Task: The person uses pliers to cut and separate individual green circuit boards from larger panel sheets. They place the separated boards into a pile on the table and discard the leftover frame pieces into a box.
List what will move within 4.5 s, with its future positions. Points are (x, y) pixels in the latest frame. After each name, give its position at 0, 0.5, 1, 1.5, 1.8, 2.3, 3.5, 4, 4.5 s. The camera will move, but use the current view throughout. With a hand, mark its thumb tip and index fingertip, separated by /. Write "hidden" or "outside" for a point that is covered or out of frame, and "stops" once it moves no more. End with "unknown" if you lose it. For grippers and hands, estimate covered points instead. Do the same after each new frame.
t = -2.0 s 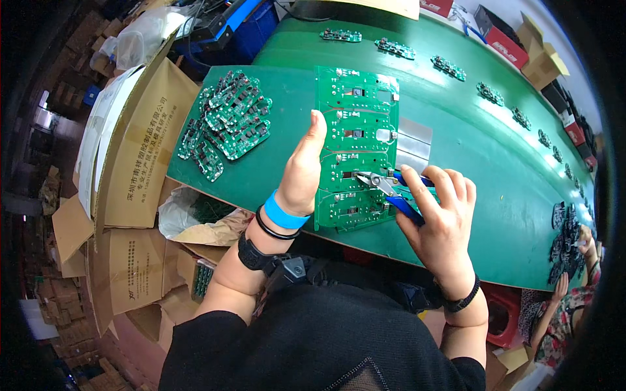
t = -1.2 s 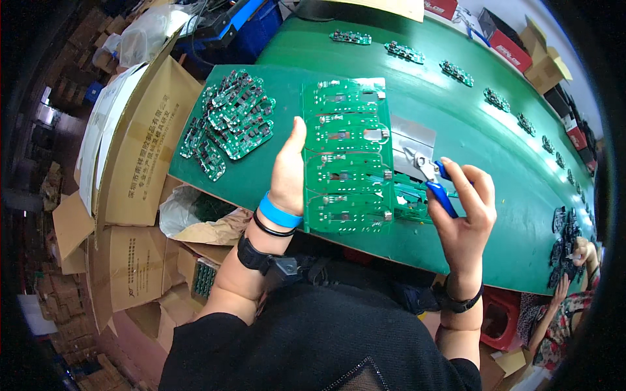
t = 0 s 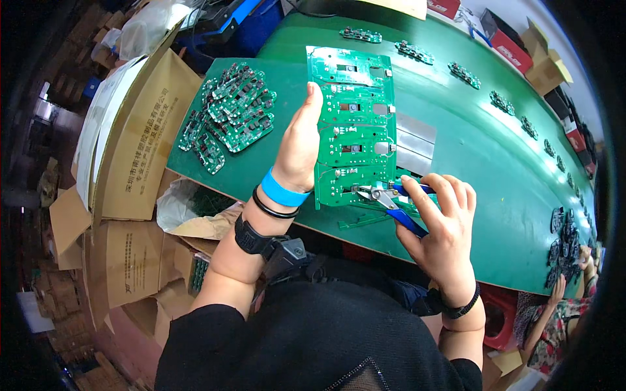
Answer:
blue-handled cutting pliers: (389, 200) (389, 199) (387, 197) (387, 195) (385, 191) (396, 185) (409, 156) (422, 229) (421, 215)
green circuit board panel: (353, 127) (352, 125) (351, 123) (350, 121) (347, 118) (339, 122) (338, 155) (333, 156) (372, 186)
left hand: (308, 82)/(365, 89) (306, 78)/(364, 83) (313, 79)/(358, 81) (301, 76)/(355, 78) (301, 75)/(355, 76) (291, 82)/(342, 82) (303, 112)/(359, 116) (296, 113)/(350, 115) (341, 125)/(396, 141)
right hand: (410, 223)/(409, 180) (405, 224)/(408, 179) (403, 224)/(405, 177) (406, 218)/(405, 175) (400, 217)/(401, 173) (409, 210)/(413, 167) (415, 177)/(425, 144) (431, 247)/(436, 210) (413, 184)/(414, 180)

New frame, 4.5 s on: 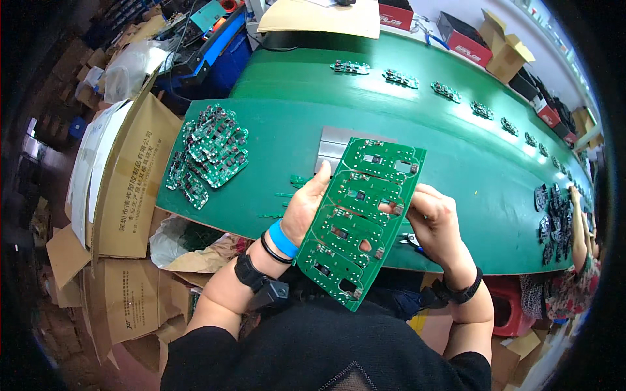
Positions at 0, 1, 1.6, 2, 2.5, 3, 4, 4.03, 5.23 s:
green circuit board panel: (358, 217) (334, 162) (364, 134) (370, 134) (348, 123) (337, 132) (337, 123) (339, 121) hidden
left hand: (322, 161)/(376, 170) (317, 129)/(342, 120) (361, 132)/(370, 118) (375, 132)/(367, 114) (367, 100)/(354, 100) (354, 99)/(345, 111) (335, 110)/(335, 106) (337, 106)/(336, 104) (265, 46)/(265, 56)
right hand: (398, 210)/(398, 205) (398, 184)/(397, 181) (369, 210)/(367, 207) (383, 193)/(370, 179) (400, 160)/(406, 150) (391, 195)/(394, 171) (364, 120)/(370, 111) (365, 115)/(371, 107) (423, 146)/(419, 145)

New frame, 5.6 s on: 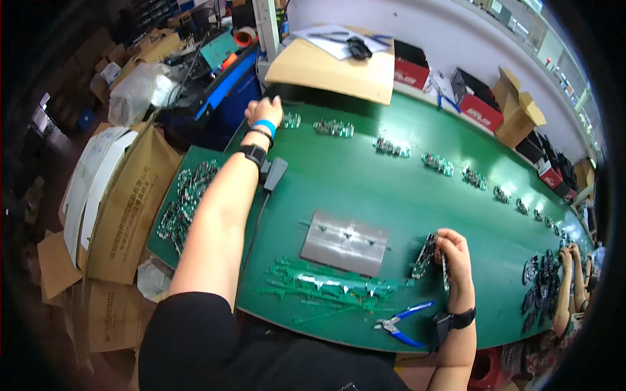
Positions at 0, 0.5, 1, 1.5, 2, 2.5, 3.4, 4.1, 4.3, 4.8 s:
single small green circuit board: (290, 120) (284, 136) stops
handful of small green circuit boards: (427, 256) (428, 247) (392, 261) (224, 211) (203, 201) stops
bundle of green scrap frame strips: (330, 287) (330, 287) (330, 287) (330, 287) (317, 273) (316, 272) (270, 298) (238, 308) (222, 309) (148, 292)
left hand: (281, 100)/(272, 108) (332, 230)/(328, 222) (394, 296)/(398, 239) (228, 233)/(220, 186) (199, 214)/(191, 186) (218, 257)/(216, 251) (271, 307)/(281, 300) (255, 316)/(254, 303) (241, 318)/(244, 299) (149, 289)/(153, 280)
right hand: (436, 239)/(433, 237) (441, 231)/(436, 228) (406, 248)/(404, 243) (368, 292)/(373, 256) (344, 313)/(348, 264) (337, 294)/(335, 267) (300, 313)/(285, 290) (280, 325)/(258, 303) (264, 327)/(239, 306) (162, 298)/(150, 284)

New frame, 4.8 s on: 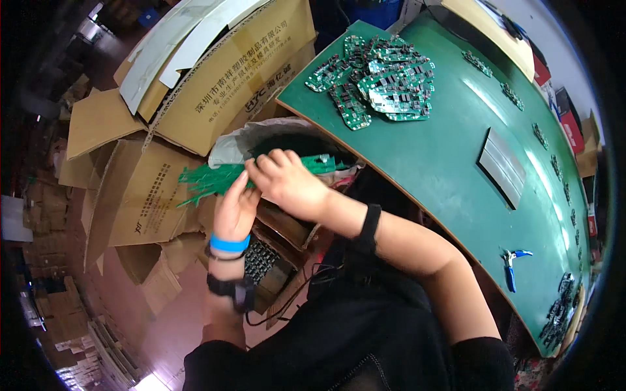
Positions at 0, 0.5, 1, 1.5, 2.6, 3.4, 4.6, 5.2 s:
bundle of green scrap frame strips: (245, 176) (301, 154) stops
stack of green circuit board panels: (258, 260) (258, 260) (258, 260) (258, 260) (258, 260) (250, 249) (246, 276) (483, 193)
yellow rubber band: hidden hidden hidden hidden hidden hidden (250, 275) (488, 194)
green circuit board panel: hidden hidden hidden hidden hidden (249, 247) (240, 279) (480, 191)
left hand: (242, 172)/(250, 161) (279, 159)/(286, 158) (306, 175)/(314, 172) (313, 180)/(320, 175) (306, 152)/(293, 158) (286, 271)/(268, 240) (230, 292)/(238, 273) (441, 196)/(453, 162)
right hand: (268, 187)/(256, 164) (420, 214)/(422, 208) (507, 231)/(510, 227) (504, 208)/(505, 207) (513, 236)/(524, 206) (458, 195)/(469, 172) (479, 203)/(486, 179) (533, 283)/(524, 190)

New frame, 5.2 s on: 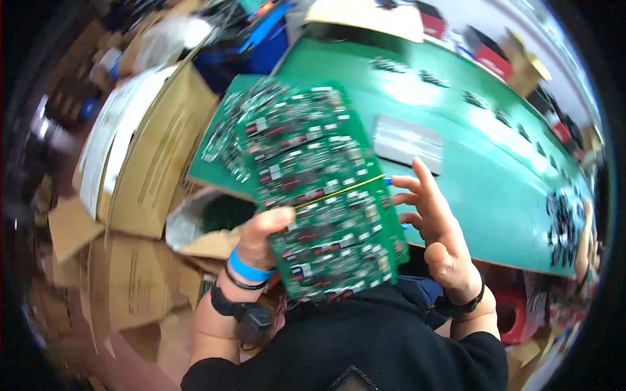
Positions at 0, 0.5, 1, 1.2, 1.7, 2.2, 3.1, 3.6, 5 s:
blue-handled cutting pliers: (391, 184) (391, 184) (391, 184) (391, 184) (380, 202) (466, 193) (467, 194) (464, 190) (467, 197)
stack of green circuit board panels: (323, 195) (492, 178) (501, 170) (507, 171) (503, 175) stops
yellow rubber band: (337, 192) (504, 176) (510, 167) (513, 167) (509, 169) (509, 169) (509, 169) (509, 169) (501, 167)
green circuit board panel: (318, 195) (503, 179) (509, 170) (514, 171) stops
left hand: (284, 214)/(317, 173) (498, 162)/(484, 153) (503, 158)/(482, 153) (515, 156)/(482, 151) (485, 118)/(479, 117) (497, 173)/(510, 138) (495, 169)/(508, 138) (495, 168)/(509, 137) (497, 152)/(498, 147)
right hand: (439, 262)/(416, 162) (509, 209)/(509, 186) (541, 203)/(545, 187) (447, 269)/(447, 246) (387, 214)/(395, 186) (482, 201)/(461, 179) (479, 201)/(461, 189) (479, 195)/(458, 180) (482, 205)/(456, 188)

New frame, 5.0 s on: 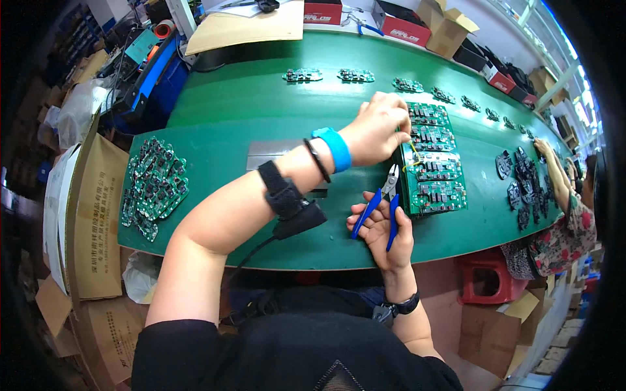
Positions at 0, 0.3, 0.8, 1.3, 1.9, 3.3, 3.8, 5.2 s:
blue-handled cutting pliers: (384, 197) (379, 202) (309, 200) (320, 194) (345, 207) (446, 145) (475, 137) (287, 185)
yellow rubber band: (414, 154) (310, 173) hidden hidden hidden hidden hidden hidden
green circuit board panel: (435, 156) (435, 156) (435, 156) (435, 156) (435, 156) (429, 141) (453, 132) (250, 216)
left hand: (404, 138)/(403, 132) (302, 158)/(302, 152) (289, 205)/(289, 198) (290, 215)/(283, 214) (171, 259)/(169, 258) (277, 229)/(262, 233) (398, 199)/(400, 170) (220, 192)/(255, 180)
right hand: (400, 205)/(364, 193) (398, 206)/(358, 197) (319, 210)/(298, 201) (323, 204)/(305, 199) (359, 211)/(336, 199) (421, 168)/(451, 142) (469, 156)/(475, 136) (304, 202)/(288, 163)

